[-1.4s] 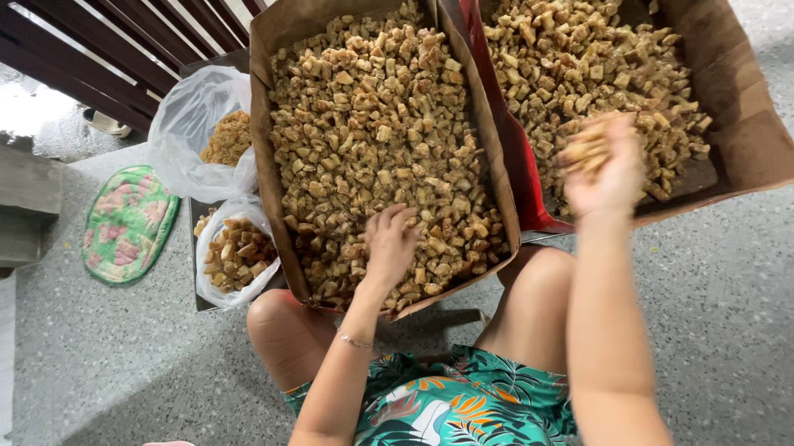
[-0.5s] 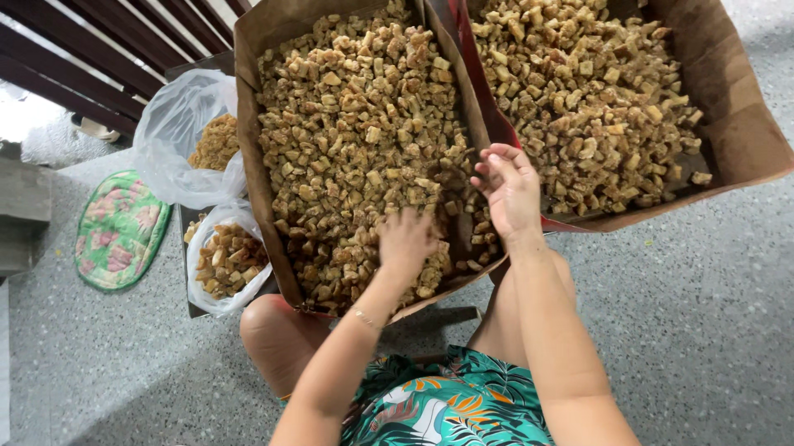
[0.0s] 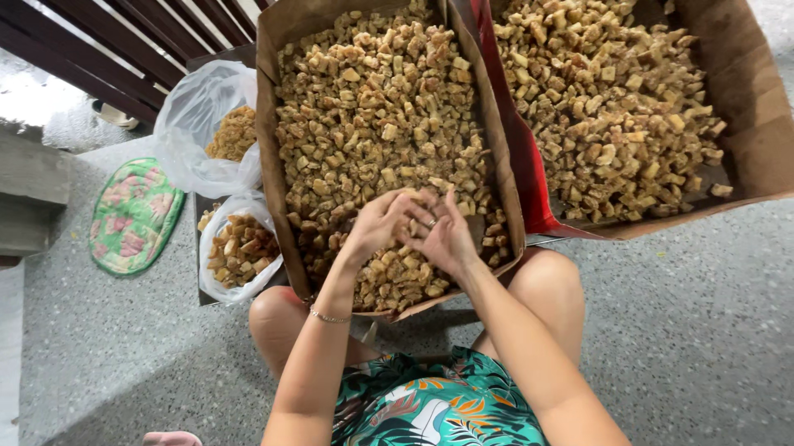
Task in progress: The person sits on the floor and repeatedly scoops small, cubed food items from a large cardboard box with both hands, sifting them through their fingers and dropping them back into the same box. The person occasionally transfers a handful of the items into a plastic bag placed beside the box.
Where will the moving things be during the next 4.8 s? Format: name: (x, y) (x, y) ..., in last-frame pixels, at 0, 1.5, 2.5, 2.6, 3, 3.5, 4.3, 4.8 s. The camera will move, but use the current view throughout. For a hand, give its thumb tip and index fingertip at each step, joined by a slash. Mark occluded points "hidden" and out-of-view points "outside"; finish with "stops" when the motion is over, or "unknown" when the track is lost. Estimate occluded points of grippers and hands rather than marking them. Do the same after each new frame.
handful of fried food cubes: hidden (418, 224) (431, 231) (431, 234) (429, 234) (421, 235) (434, 231) (453, 216)
browned fried food cube: hidden hidden (273, 238) (219, 245) (206, 266) hidden hidden hidden
left hand: (405, 200)/(415, 195) (381, 200)/(403, 196) (260, 222)/(265, 213) (228, 241)/(230, 234) (209, 269)/(203, 258) (330, 226)/(327, 211) (411, 219)/(416, 207) (414, 269)/(425, 249)
right hand: (452, 192)/(419, 196) (434, 215)/(419, 201) (437, 209)/(420, 200) (437, 212)/(423, 201) (431, 213)/(426, 205) (415, 221)/(414, 205) (440, 209)/(426, 200) (464, 195)/(459, 189)

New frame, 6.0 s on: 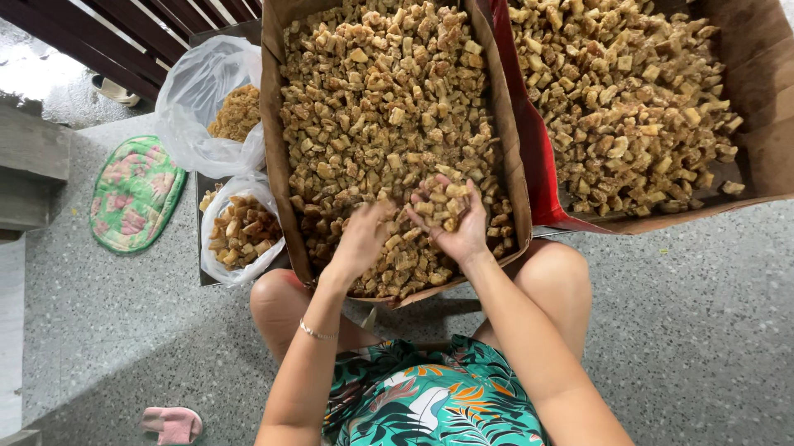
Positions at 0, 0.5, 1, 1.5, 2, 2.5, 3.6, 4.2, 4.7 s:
handful of fried food cubes: (443, 206) (452, 202) (448, 206) (446, 211) (445, 207) (600, 150) hidden hidden hidden
left hand: (387, 226)/(394, 202) (393, 236)/(394, 220) (391, 199)/(405, 194) (440, 186)/(444, 176) (401, 200)/(397, 187) (426, 236)/(409, 203) (405, 251)/(406, 226) (411, 174)/(417, 159) (399, 167)/(416, 150)
right hand: (473, 182)/(440, 174) (488, 178)/(452, 172) (486, 181)/(446, 174) (478, 185)/(436, 184) (473, 177)/(441, 178) (634, 124)/(610, 126) (448, 191)/(440, 191) (463, 179)/(427, 177) (466, 179)/(424, 173)

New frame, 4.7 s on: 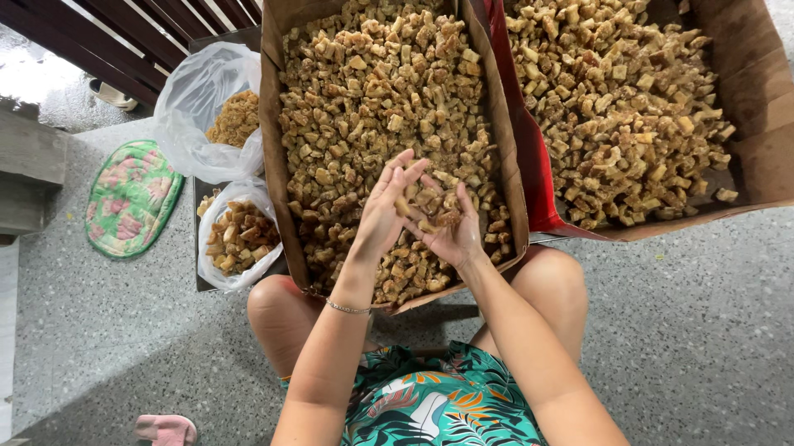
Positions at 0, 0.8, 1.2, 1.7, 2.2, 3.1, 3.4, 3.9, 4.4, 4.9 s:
handful of fried food cubes: (433, 207) (438, 210) (425, 218) (443, 213) (439, 210) (481, 193) (452, 211) (431, 217) stops
left hand: (398, 170)/(415, 153) (427, 215)/(430, 201) (410, 193)/(417, 190) (430, 223)/(436, 201) (423, 202)/(428, 193) (409, 239)/(407, 224) (390, 210)/(399, 201) (406, 202)/(410, 199) (415, 208)/(410, 190) (413, 209)/(410, 190)
right hand: (464, 182)/(422, 176) (460, 186)/(426, 182) (444, 190)/(415, 195) (458, 188)/(432, 181) (483, 180)/(436, 173) (510, 173)/(488, 166) (462, 182)/(448, 184) (427, 206)/(416, 195) (430, 207)/(422, 186) (430, 203)/(418, 193)

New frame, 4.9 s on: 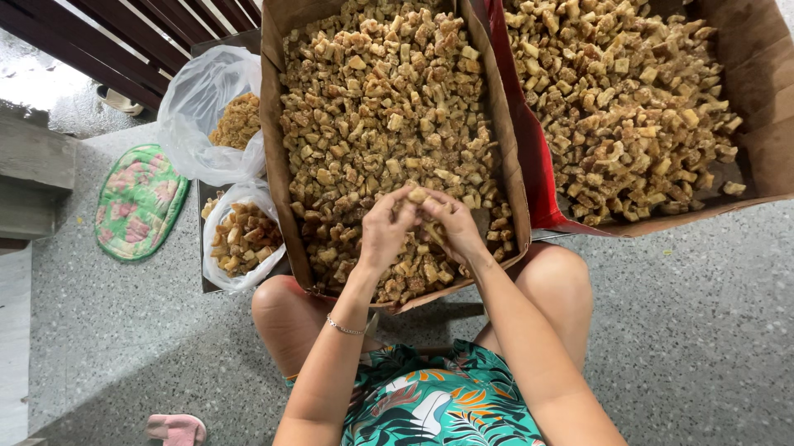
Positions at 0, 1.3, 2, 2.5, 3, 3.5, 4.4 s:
handful of fried food cubes: (432, 219) (431, 222) (444, 216) (467, 201) (604, 93) hidden hidden
left hand: (411, 208)/(409, 189) (409, 196)/(409, 199) (446, 203)/(454, 199) (397, 219)/(391, 203) (413, 246)/(396, 218) (408, 248)/(409, 237) (412, 213)/(426, 184)
right hand: (428, 202)/(416, 192) (427, 204)/(419, 197) (466, 181)/(429, 182) (484, 172)/(469, 169) (697, 47)/(675, 66) (453, 185)/(447, 184) (469, 184)/(421, 186)

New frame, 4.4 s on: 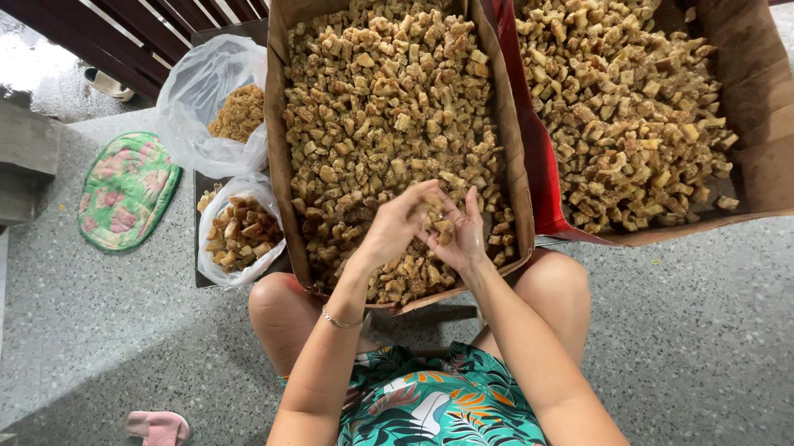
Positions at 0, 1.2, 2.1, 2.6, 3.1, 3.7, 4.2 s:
handful of fried food cubes: (438, 223) (466, 210) (446, 214) (447, 218) (446, 215) (439, 218) (453, 212)
left hand: (420, 214)/(435, 186) (401, 273)/(396, 243) (417, 184)/(425, 190) (436, 192)/(448, 196) (426, 189)/(430, 168) (405, 181)/(407, 170) (435, 219)/(431, 201)
right hand: (477, 188)/(428, 189) (485, 185)/(467, 182) (476, 189)/(440, 181) (480, 188)/(437, 188) (484, 188)/(437, 181) (464, 187)/(430, 188) (474, 184)/(442, 183)

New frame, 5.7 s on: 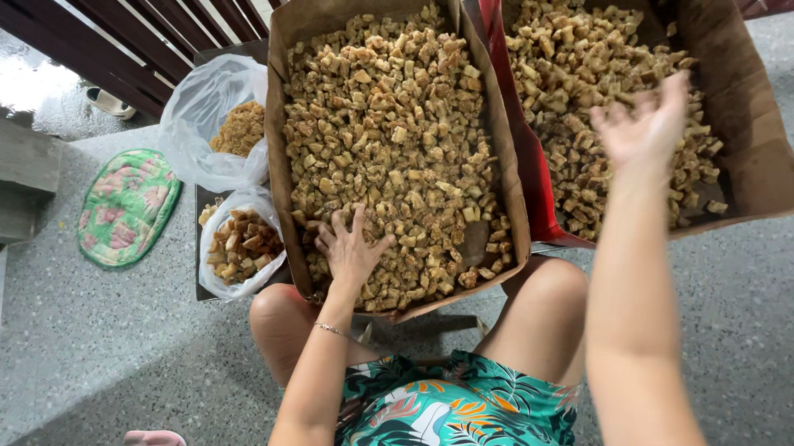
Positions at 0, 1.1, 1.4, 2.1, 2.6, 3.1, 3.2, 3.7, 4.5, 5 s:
handful of fried food cubes: hidden (424, 226) (441, 221) (448, 222) (436, 231) (434, 231) (433, 230) (433, 225) (435, 228) (450, 215)
left hand: (390, 240)/(359, 206) (412, 203)/(428, 205) (423, 199)/(430, 180) (438, 224)/(441, 210) (430, 216)/(428, 205) (425, 218)/(426, 203) (426, 217)/(425, 202) (410, 206)/(420, 201) (422, 209)/(421, 205) (432, 201)/(438, 181)
right hand: (685, 73)/(657, 77) (456, 197)/(427, 205) (472, 190)/(429, 191) (471, 193)/(429, 197) (440, 208)/(427, 206) (441, 208)/(432, 208) (439, 208)/(434, 211) (447, 205)/(435, 209) (435, 211)/(428, 206) (474, 195)/(444, 187)

